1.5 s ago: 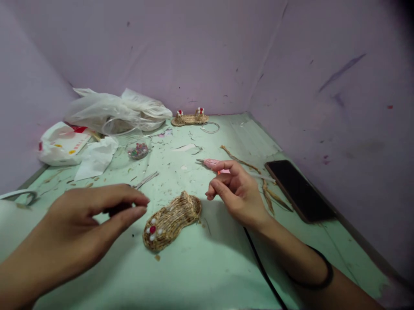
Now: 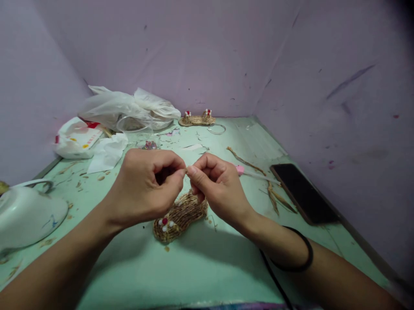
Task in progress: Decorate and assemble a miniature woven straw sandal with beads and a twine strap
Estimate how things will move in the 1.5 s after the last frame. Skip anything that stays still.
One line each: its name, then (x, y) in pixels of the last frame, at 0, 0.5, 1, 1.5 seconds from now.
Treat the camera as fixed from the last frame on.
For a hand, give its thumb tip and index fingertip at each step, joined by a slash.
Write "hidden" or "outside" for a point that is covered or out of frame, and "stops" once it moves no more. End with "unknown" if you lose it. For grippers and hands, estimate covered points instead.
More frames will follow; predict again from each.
woven straw sandal with red and white bead flower: (180, 216) (180, 216) (180, 215) (175, 200)
left hand: (180, 173)/(180, 183) (157, 148)/(154, 162) (144, 241)/(159, 198) (157, 211)/(153, 187)
right hand: (186, 167)/(195, 178) (203, 157)/(200, 168) (210, 202)/(201, 194) (201, 191)/(199, 187)

